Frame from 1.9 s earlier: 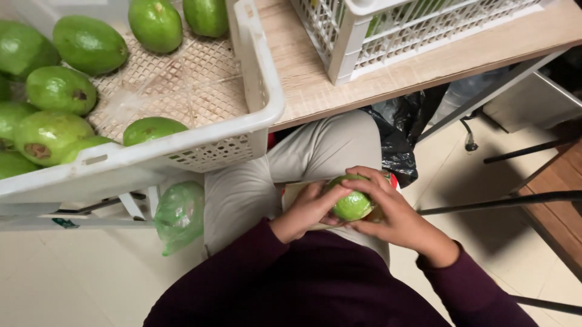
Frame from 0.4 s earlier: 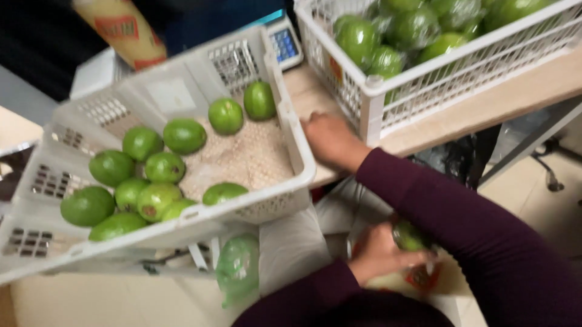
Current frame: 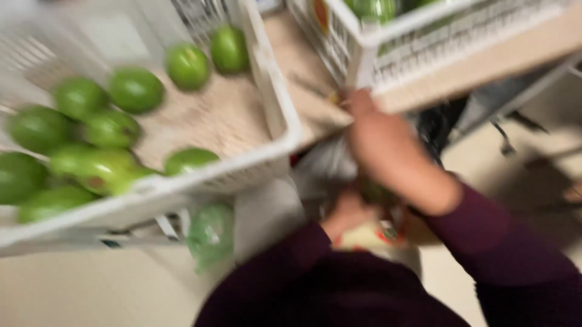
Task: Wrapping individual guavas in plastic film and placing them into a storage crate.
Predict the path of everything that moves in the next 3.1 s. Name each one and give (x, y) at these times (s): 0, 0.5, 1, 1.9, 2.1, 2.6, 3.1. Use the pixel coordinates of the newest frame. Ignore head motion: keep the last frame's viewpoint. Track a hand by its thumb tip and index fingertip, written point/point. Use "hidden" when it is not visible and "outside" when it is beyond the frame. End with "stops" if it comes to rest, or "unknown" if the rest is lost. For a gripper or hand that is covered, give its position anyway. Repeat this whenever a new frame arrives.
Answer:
green guava in plastic film: (375, 191) (380, 192) (381, 192) (379, 186) (384, 186) (383, 187) (362, 188)
small yellow-handled knife: (327, 94) (435, 245) (423, 222) (407, 242) (380, 241) (343, 260) (320, 117)
left hand: (391, 205)/(377, 186) (389, 208)/(376, 182) (393, 211)/(376, 180) (392, 200)/(377, 181) (398, 202)/(382, 178) (394, 191)/(383, 178) (358, 173)/(364, 168)
right hand: (372, 136)/(367, 124) (446, 258)/(440, 245) (424, 236)/(421, 222) (416, 245)/(407, 242) (390, 246)/(381, 240) (348, 256)/(336, 259) (329, 132)/(315, 115)

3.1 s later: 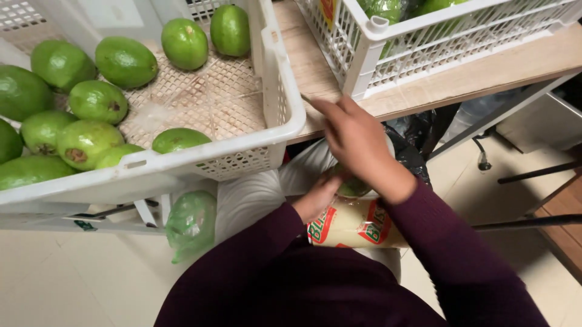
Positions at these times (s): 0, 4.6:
Bliss plastic film roll: (358, 223) (337, 213)
left hand: (350, 167)/(355, 163) (355, 245)/(371, 203)

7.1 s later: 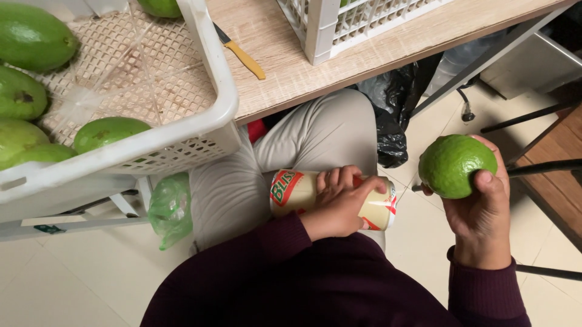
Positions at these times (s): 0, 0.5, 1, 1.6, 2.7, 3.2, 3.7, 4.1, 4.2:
round green guava: (457, 166) (455, 166) (451, 166) (446, 167) (448, 168) (454, 168) (432, 156) (410, 147) (389, 140)
left hand: (364, 226)/(380, 191) (357, 224)/(381, 190) (358, 223)/(384, 190) (368, 228)/(380, 190) (360, 191)/(361, 196) (364, 191)/(367, 190) (360, 193)/(360, 192) (378, 209)/(373, 203) (386, 218)/(384, 210)
right hand: (477, 176)/(470, 142) (475, 177)/(468, 142) (470, 175)/(465, 142) (464, 174)/(459, 143) (467, 177)/(460, 144) (472, 179)/(466, 145) (454, 159)/(439, 137) (436, 136)/(409, 131) (406, 124)/(385, 127)

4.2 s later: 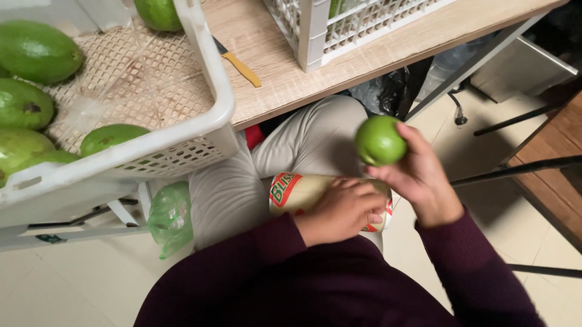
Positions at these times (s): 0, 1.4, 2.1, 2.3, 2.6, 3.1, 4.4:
Bliss plastic film roll: (330, 202) (346, 206) (349, 208) (349, 211) (347, 208) (343, 206) (346, 202)
round green guava: (381, 141) (364, 171) (362, 178) (361, 181) (355, 192) (353, 190) (354, 176)
left hand: (381, 216)/(379, 208) (354, 233)/(355, 218) (372, 237)/(363, 237) (373, 236)/(364, 237) (373, 231)/(367, 230) (361, 205)/(360, 202) (365, 232)/(373, 227)
right hand: (396, 124)/(376, 128) (377, 157)/(356, 148) (372, 181)/(350, 158) (366, 188)/(347, 161) (357, 208)/(338, 176) (378, 192)/(365, 189) (368, 192)/(342, 154)

